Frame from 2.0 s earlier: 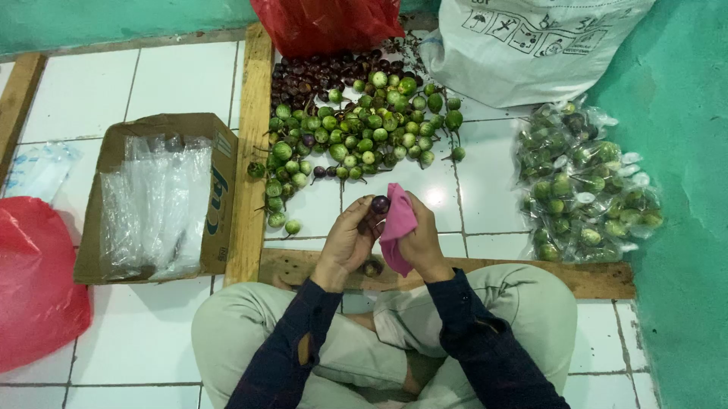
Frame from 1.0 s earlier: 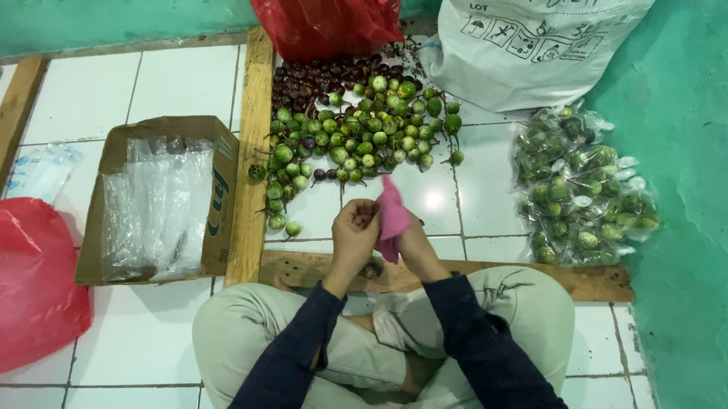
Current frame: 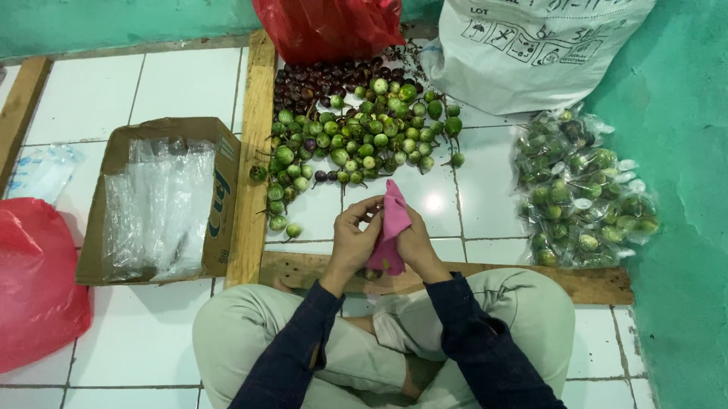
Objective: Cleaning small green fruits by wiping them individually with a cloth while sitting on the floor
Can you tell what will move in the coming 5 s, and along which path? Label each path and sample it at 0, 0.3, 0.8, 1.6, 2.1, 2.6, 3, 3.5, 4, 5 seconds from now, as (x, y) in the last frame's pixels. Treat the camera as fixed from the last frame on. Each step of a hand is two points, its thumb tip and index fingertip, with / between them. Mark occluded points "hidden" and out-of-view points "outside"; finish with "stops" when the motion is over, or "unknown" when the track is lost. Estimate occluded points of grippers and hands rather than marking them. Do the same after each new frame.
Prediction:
pink cloth: (391, 227) (395, 232) (396, 230) (413, 233) (417, 253) (397, 267) (392, 284) (402, 278) stops
small dark purple eggplant: (374, 216) (379, 215) (380, 212) hidden hidden hidden hidden hidden hidden (340, 272)
left hand: (385, 213)/(385, 199) (389, 214)/(387, 200) (391, 214)/(393, 200) (335, 265)/(329, 260) (339, 264)/(330, 263) (339, 264)/(332, 263) (321, 278)/(315, 276) (210, 259)/(203, 255) (178, 246)/(180, 244) (296, 202)/(286, 185)
right hand: (389, 205)/(374, 214) (400, 214)/(386, 227) (397, 200)/(379, 220) (408, 212)/(407, 226) (412, 241)/(426, 235) (398, 283)/(407, 259) (373, 273)/(379, 250) (217, 270)/(219, 257) (195, 245)/(197, 232) (287, 212)/(293, 223)

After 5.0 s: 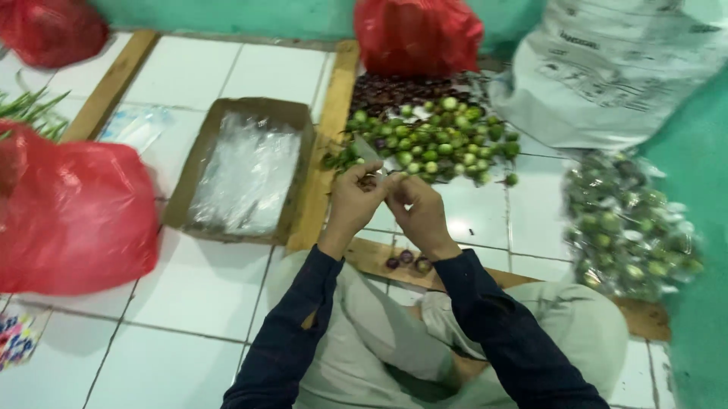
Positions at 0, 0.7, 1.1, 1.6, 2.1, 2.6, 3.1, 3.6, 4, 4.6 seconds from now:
small clear plastic bag: (369, 157) (452, 180) (440, 227) (443, 205) (437, 204) (455, 207) (427, 193) (446, 212) (442, 210) (450, 204)
left hand: (396, 181)/(381, 168) (425, 198)/(422, 184) (422, 215)/(432, 202) (441, 204)/(431, 189) (429, 204)/(420, 187) (443, 220)/(444, 218) (431, 209)/(430, 220) (444, 234)/(436, 210) (427, 223)/(430, 210) (434, 219)/(438, 212)
right hand: (383, 189)/(386, 200) (445, 224)/(442, 226) (472, 201)/(460, 201) (456, 208)/(451, 197) (430, 226)/(439, 206) (472, 206)/(466, 200) (457, 219)/(453, 211) (453, 234)/(457, 210) (456, 222)/(456, 211) (463, 227)/(472, 200)

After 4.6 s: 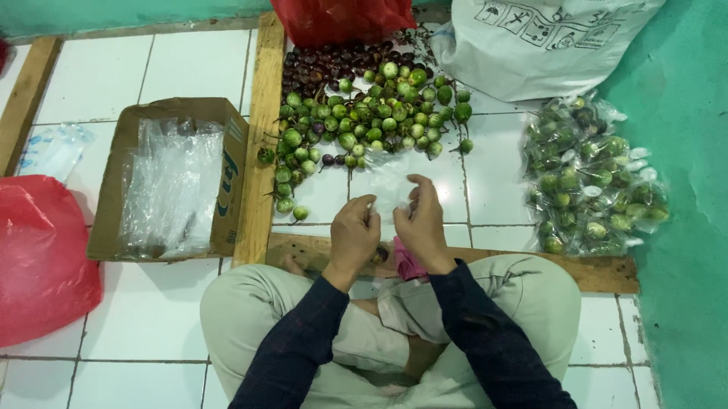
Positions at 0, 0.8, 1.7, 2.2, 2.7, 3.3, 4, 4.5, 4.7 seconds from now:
small round purple eggplant: (362, 247) (362, 247) hidden hidden hidden hidden (358, 247) (375, 229) (380, 212)
purple and yellowish round eggplant: (380, 254) (375, 251) (389, 210) (386, 202) (386, 206) (383, 208) hidden hidden hidden
small clear plastic bag: (387, 187) (358, 186) (374, 191) (383, 196) (382, 195) (382, 199) (366, 203) (367, 200) (378, 202)
left hand: (371, 208)/(375, 198) (342, 197)/(343, 192) (362, 198)/(367, 196) (372, 201)/(378, 198) (375, 212)/(378, 201) (366, 206)/(367, 201) (349, 194)/(352, 196) (356, 194)/(357, 194) (363, 198)/(366, 198)
right hand: (403, 211)/(410, 179) (372, 260)/(377, 239) (385, 214)/(384, 204) (385, 206)/(391, 199) (387, 204)/(396, 201) (391, 201)/(394, 190) (364, 260)/(359, 245) (374, 235)/(370, 218) (378, 217)/(378, 204)

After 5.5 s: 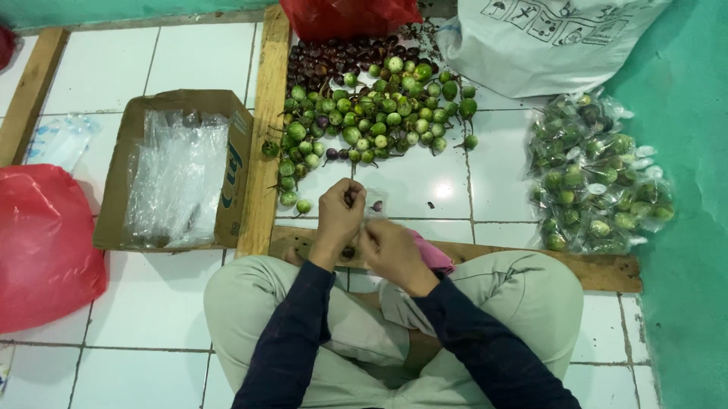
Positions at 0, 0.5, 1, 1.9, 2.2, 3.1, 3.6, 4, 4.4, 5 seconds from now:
small dark purple eggplant: (348, 251) (350, 247) (381, 208) hidden hidden hidden hidden hidden hidden hidden
small clear plastic bag: (374, 206) (370, 203) (372, 214) (378, 217) (378, 222) (385, 211) (381, 204) (385, 225) (386, 229) (375, 235)
left hand: (360, 194)/(362, 195) (356, 196)/(358, 196) (366, 200)/(369, 201) (370, 201)/(373, 201) (371, 217)/(376, 201) (373, 213)/(380, 200) (398, 215)/(391, 183) (391, 212)/(392, 225) (379, 229)/(382, 237) (375, 217)/(378, 228)
right hand: (360, 236)/(367, 245) (346, 260)/(350, 251) (378, 210)/(384, 203) (387, 213)/(388, 212) (380, 217)/(378, 209) (399, 208)/(386, 191) (388, 195)/(378, 201) (417, 190)/(411, 156) (402, 217)/(388, 224) (410, 178)/(407, 142)

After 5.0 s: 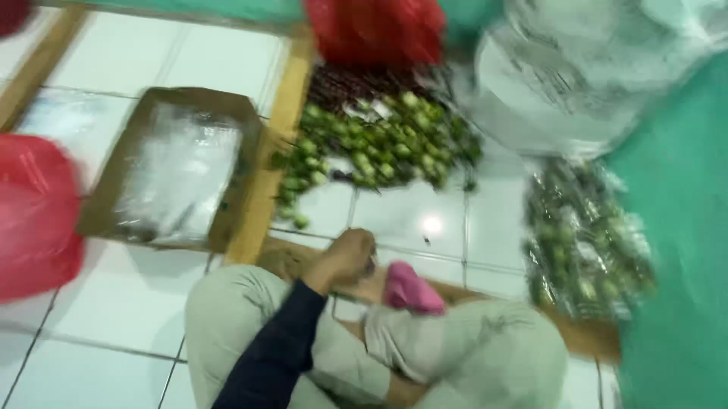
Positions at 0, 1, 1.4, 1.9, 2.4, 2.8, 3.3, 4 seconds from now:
small clear plastic bag: (369, 264) (389, 254) (402, 236) (413, 239) (414, 242) (421, 244) (493, 238) (572, 209)
left hand: (371, 246)/(372, 256) (395, 254)/(400, 247) (389, 237)/(393, 224) (399, 238)/(399, 232) (407, 237)/(407, 239) (408, 235)/(412, 235) (469, 212)/(471, 205) (554, 222)/(547, 204)
right hand: (423, 221)/(425, 185) (391, 248)/(385, 242) (390, 255)/(413, 213) (406, 247)/(417, 213) (408, 239)/(428, 211) (418, 235)/(424, 223) (494, 223)/(486, 227) (582, 213)/(594, 206)

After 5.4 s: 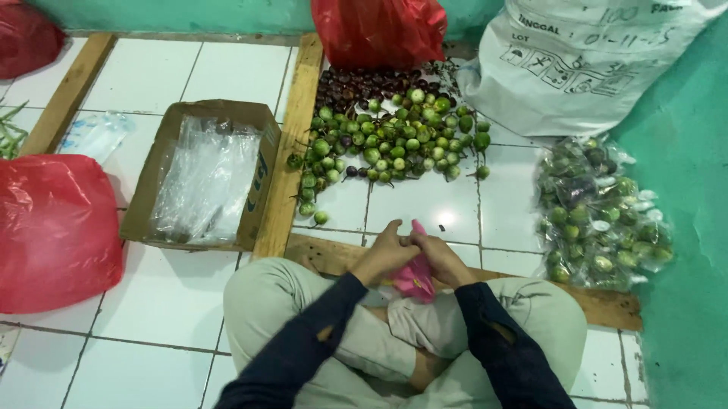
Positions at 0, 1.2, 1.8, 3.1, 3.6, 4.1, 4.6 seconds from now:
pink cloth: (414, 268) (403, 208) (418, 212) (426, 218) (428, 210) (440, 205) (442, 200)
dark round eggplant with long stem: hidden (357, 142) (409, 212) (415, 208) (417, 203) (421, 185) (423, 189)
left hand: (420, 252)/(402, 223) (362, 150)/(355, 140) (417, 221)/(418, 204) (421, 215)/(428, 194) (424, 208)/(426, 184) (418, 191)/(416, 176) (426, 198)/(423, 179)
right hand: (404, 237)/(404, 246) (410, 200)/(406, 199) (418, 202)/(413, 194) (434, 205)/(421, 201) (428, 201)/(419, 198) (448, 195)/(431, 201) (448, 191)/(431, 199)

